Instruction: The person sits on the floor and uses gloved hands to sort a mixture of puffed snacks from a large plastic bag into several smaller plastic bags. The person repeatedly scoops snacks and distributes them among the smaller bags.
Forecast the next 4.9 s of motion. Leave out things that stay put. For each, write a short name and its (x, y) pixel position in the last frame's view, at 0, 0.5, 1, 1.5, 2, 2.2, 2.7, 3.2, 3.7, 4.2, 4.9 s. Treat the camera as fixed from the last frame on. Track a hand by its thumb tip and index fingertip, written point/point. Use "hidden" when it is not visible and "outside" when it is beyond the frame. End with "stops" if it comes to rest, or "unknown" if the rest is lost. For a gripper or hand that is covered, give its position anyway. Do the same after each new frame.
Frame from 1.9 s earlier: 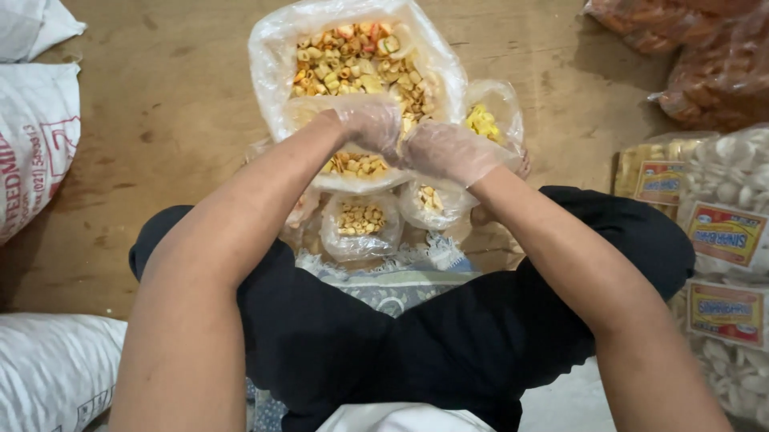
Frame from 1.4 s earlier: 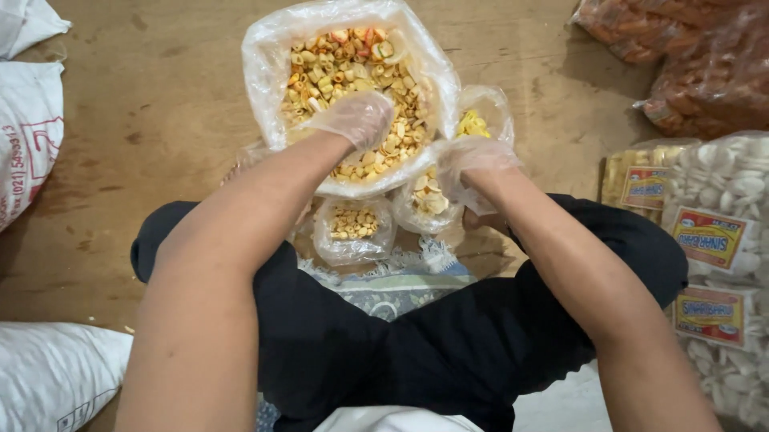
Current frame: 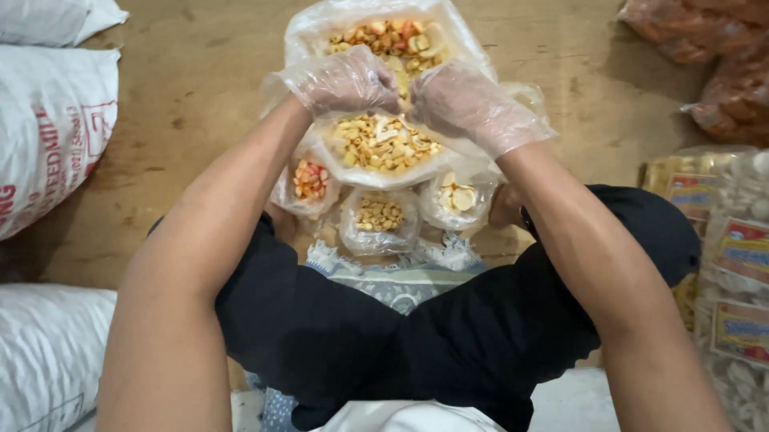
small handful of puffed snacks: (402, 101) (357, 105) hidden hidden hidden hidden hidden hidden hidden hidden hidden
left hand: (397, 112)/(390, 116) (362, 140)/(356, 123) (405, 134)/(385, 121) (410, 106)/(406, 122) (424, 129)/(420, 136) (422, 139)/(423, 140) (430, 142)/(447, 139) (404, 132)/(401, 134) (344, 136)/(359, 141) (343, 143)/(343, 149) (381, 144)/(375, 154)
right hand: (403, 111)/(429, 116) (355, 128)/(356, 125) (463, 150)/(475, 149) (495, 163)/(494, 183) (497, 134)/(499, 163) (488, 126)/(489, 155) (483, 124)/(490, 144) (392, 140)/(429, 137) (349, 210)/(385, 219) (382, 233)/(396, 225) (399, 226)/(407, 234)

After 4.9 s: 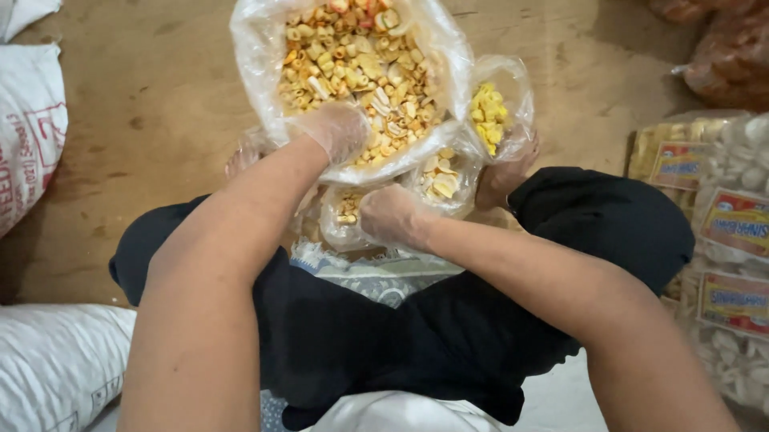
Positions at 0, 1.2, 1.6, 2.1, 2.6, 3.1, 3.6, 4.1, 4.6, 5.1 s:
left hand: (353, 132)/(349, 143) (408, 116)/(419, 113) (416, 111)/(417, 107) (361, 122)/(357, 122) (364, 108)/(362, 117) (413, 140)/(411, 142) (353, 140)/(346, 138) (371, 128)/(367, 129) (366, 151)/(370, 147) (316, 149)/(332, 145)
right hand: (379, 218)/(388, 225) (441, 107)/(459, 125) (467, 133)/(478, 153) (458, 164)/(468, 182) (446, 138)/(443, 148) (410, 149)/(433, 164) (461, 170)/(468, 184) (429, 160)/(438, 169) (360, 161)/(384, 161) (346, 172)/(355, 173)

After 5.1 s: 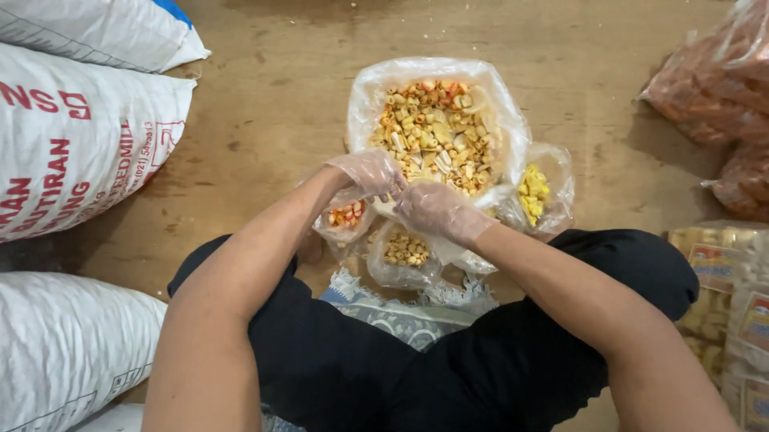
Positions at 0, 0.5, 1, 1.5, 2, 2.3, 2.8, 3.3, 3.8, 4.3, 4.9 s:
small handful of puffed snacks: hidden hidden hidden hidden hidden hidden hidden (440, 153) (444, 138) (479, 170) hidden
left hand: (393, 187)/(404, 187) (401, 170)/(410, 154) (402, 151)/(405, 152) (395, 160)/(394, 167) (399, 155)/(397, 163) (396, 149)/(396, 153) (426, 164)/(421, 164) (438, 165)/(442, 153) (442, 137)/(437, 135) (468, 153)/(460, 153) (461, 163)/(454, 165)
right hand: (410, 212)/(415, 215) (399, 235)/(408, 238) (405, 263)/(420, 261) (404, 265)/(415, 268) (424, 230)/(431, 244) (434, 215)/(441, 226) (458, 181)/(462, 191) (437, 174)/(447, 173) (445, 152)/(455, 156) (495, 192)/(503, 198) (536, 237)/(536, 242)

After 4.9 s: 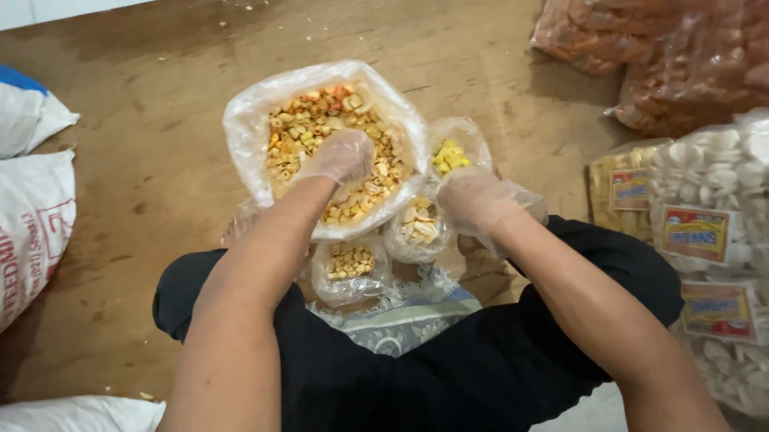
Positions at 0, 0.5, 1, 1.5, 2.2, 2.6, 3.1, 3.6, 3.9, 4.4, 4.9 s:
small handful of puffed snacks: hidden hidden hidden hidden (324, 174) (303, 181) (313, 173) (339, 176) hidden hidden hidden
left hand: (371, 162)/(367, 166) (392, 180)/(386, 182) (388, 181)/(385, 184) (380, 169)/(380, 172) (327, 174)/(322, 176) (299, 180)/(300, 184) (319, 165)/(315, 184) (348, 178)/(346, 182) (344, 159)/(342, 166) (352, 165)/(348, 174) (351, 173)/(345, 184)
right hand: (459, 218)/(462, 222) (454, 215)/(458, 225) (436, 223)/(443, 221) (417, 191)/(428, 195) (337, 189)/(357, 180) (313, 199)/(336, 187) (331, 184)/(352, 188) (361, 190)/(382, 191) (395, 195)/(409, 200) (438, 207)/(443, 213) (433, 212)/(436, 223)

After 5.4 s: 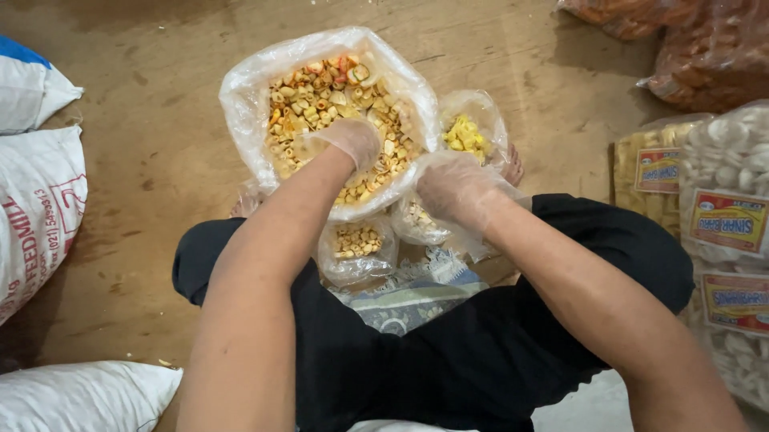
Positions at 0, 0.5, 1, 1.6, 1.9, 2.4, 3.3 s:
left hand: (365, 150)/(362, 157) (367, 153)/(362, 158) (382, 146)/(379, 149) (416, 167)/(414, 160) (389, 160)/(389, 153) (371, 144)/(368, 150) (364, 161)/(360, 159)
right hand: (443, 198)/(446, 205) (443, 198)/(449, 203) (444, 175)/(450, 181) (435, 184)/(448, 179) (450, 200)/(455, 191) (457, 193)/(461, 195) (446, 167)/(446, 189)

